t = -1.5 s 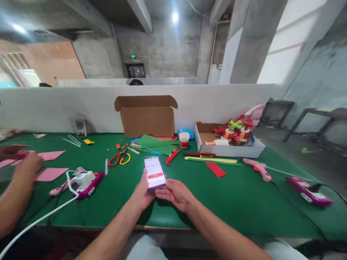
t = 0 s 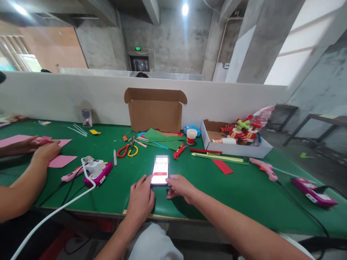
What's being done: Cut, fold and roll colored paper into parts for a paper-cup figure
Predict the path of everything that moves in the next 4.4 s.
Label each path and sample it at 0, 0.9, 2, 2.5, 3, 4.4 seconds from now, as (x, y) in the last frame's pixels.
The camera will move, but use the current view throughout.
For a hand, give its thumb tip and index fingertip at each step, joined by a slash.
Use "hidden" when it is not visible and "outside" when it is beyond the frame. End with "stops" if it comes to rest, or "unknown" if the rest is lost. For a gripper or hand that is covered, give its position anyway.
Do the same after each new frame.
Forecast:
smartphone: (160, 170) (179, 171) stops
red utility knife: (179, 151) (183, 151) (196, 148) (196, 151) stops
left hand: (148, 189)/(153, 176) (178, 158)/(179, 154) (185, 149)/(188, 147) (174, 138)/(171, 137) (177, 150)/(172, 138) (223, 170)/(224, 174)
right hand: (164, 180)/(165, 183) (233, 159)/(226, 161) (263, 158)/(250, 161) (252, 159)/(242, 163) (270, 154)/(260, 155) (277, 160)/(267, 160)

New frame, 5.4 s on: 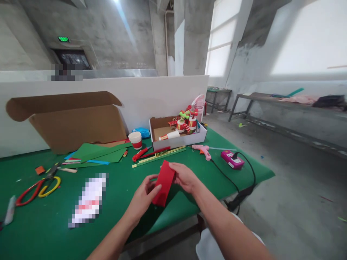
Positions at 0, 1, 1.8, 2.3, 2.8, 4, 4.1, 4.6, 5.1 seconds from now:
red paper rectangle: (164, 183) (184, 159) stops
pink hot glue gun: (203, 150) (203, 150) (203, 151) (202, 150) (202, 150) (204, 158) (201, 155) (199, 153) (196, 151)
left hand: (161, 184)/(159, 178) (159, 189)/(158, 185) (159, 192)/(160, 190) (160, 192)/(160, 191) (160, 192)/(161, 190) (159, 193)/(161, 193) stops
right hand: (167, 163)/(163, 167) (220, 151)/(215, 153) (209, 159)/(209, 156) (208, 158)/(208, 157) (204, 157)/(210, 154) (211, 166)/(213, 163) (207, 163)/(210, 160) (188, 144)/(190, 144) (188, 140)/(191, 139)

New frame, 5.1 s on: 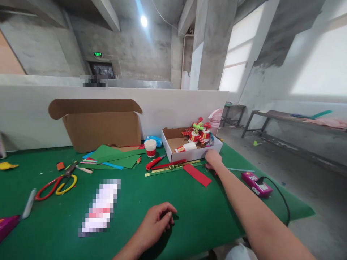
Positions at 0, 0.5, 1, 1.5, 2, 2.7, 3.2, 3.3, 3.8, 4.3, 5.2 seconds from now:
scissors with red and yellow handles: hidden hidden hidden hidden hidden hidden (184, 160) (186, 161) (205, 151) (168, 200) (156, 213)
left hand: (175, 214)/(177, 216) (173, 214)/(177, 215) (166, 202)/(173, 202) (174, 158)/(176, 150) (175, 148)/(174, 150) (175, 144)/(174, 145) (176, 145)/(175, 146) (176, 145)/(175, 146) (176, 145)/(175, 145) (164, 149)/(166, 145) (177, 155)/(178, 149)
right hand: (204, 155)/(206, 154) (187, 154)/(187, 158) (186, 151)/(184, 148) (200, 152)/(199, 149) (207, 151)/(205, 154) (182, 159)/(184, 158) (191, 163)/(188, 163) (195, 163)/(189, 161) (213, 149)/(207, 147) (182, 200)/(172, 190) (195, 160)/(192, 162)

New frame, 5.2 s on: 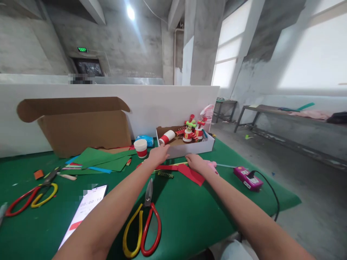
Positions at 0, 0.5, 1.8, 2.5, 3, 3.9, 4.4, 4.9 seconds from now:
red utility knife: hidden hidden (142, 164) (131, 169) stops
red paper rectangle: (191, 175) (191, 175) (191, 175) (191, 175) (191, 172) (147, 191) (156, 217) (177, 191)
green and yellow folded paper spring: (165, 175) (165, 175) (164, 173) (170, 181) (177, 189) (183, 166) stops
yellow and green paper strips: (171, 166) (171, 166) (171, 166) (170, 164) (157, 169) stops
narrow red paper strips: (166, 168) (166, 168) (166, 168) (161, 164) (149, 169) stops
left hand: (168, 154)/(169, 147) (168, 147)/(165, 146) (140, 165)/(138, 161) (153, 169)/(151, 165) (179, 170)/(178, 165) (137, 195)/(140, 197) (144, 193)/(152, 188) (140, 211)/(146, 207)
right hand: (187, 157)/(185, 160) (176, 157)/(181, 158) (166, 184)/(164, 174) (172, 183)/(171, 187) (180, 190)/(179, 196) (171, 164)/(160, 178) (158, 195)/(156, 195) (182, 177)/(180, 179)

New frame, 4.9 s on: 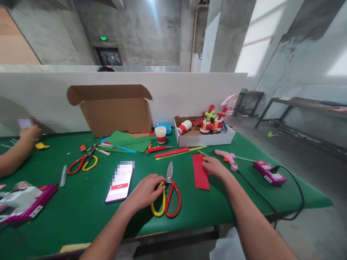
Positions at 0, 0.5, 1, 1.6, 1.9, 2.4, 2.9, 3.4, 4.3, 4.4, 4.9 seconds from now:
red paper rectangle: (201, 173) (204, 166) stops
scissors with red and yellow handles: (168, 191) (168, 191) (168, 191) (168, 191) (168, 191) (169, 189) (183, 182) stops
red and yellow folded paper spring: (150, 146) (150, 146) (155, 151) (165, 160) (175, 172) (192, 164) (184, 165) (172, 171) (169, 171) stops
left hand: (164, 186)/(168, 185) (150, 152)/(153, 152) (152, 145)/(150, 143) (165, 161)/(161, 165) (170, 174)/(174, 174) (170, 196)/(168, 186) (173, 178)/(175, 178) (173, 176)/(171, 169) (169, 174)/(166, 170) stops
right hand: (201, 165)/(199, 166) (185, 170)/(181, 169) (177, 175)/(175, 176) (172, 163)/(170, 163) (174, 165)/(172, 165) (192, 156)/(189, 157) (182, 160)/(184, 161) (171, 174)/(171, 171) (173, 172)/(173, 168) stops

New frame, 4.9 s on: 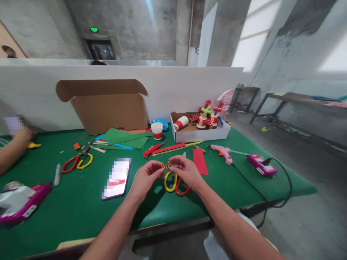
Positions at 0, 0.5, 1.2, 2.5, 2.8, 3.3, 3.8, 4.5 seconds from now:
green and yellow folded paper spring: (200, 149) (200, 149) (200, 147) (186, 147) (182, 148) (178, 148) (166, 160) (168, 162)
red and yellow folded paper spring: (166, 166) (166, 166) (171, 172) (169, 161) stops
yellow and green paper strips: (178, 148) (178, 148) (178, 148) (179, 147) (185, 148) stops
narrow red paper strips: (169, 148) (169, 148) (169, 148) (172, 141) (174, 149) (171, 148) stops
left hand: (167, 168)/(164, 166) (165, 167)/(163, 166) (170, 173)/(168, 172) (162, 144)/(160, 146) (166, 151)/(168, 152) (167, 148)/(173, 150) (165, 164)/(167, 161) (162, 164)/(160, 162)
right hand: (169, 168)/(170, 161) (182, 155)/(180, 150) (204, 150)/(203, 149) (185, 151)/(188, 153) (181, 153)/(185, 154) (177, 154)/(180, 154) (169, 165)/(170, 159) (176, 161)/(177, 157)

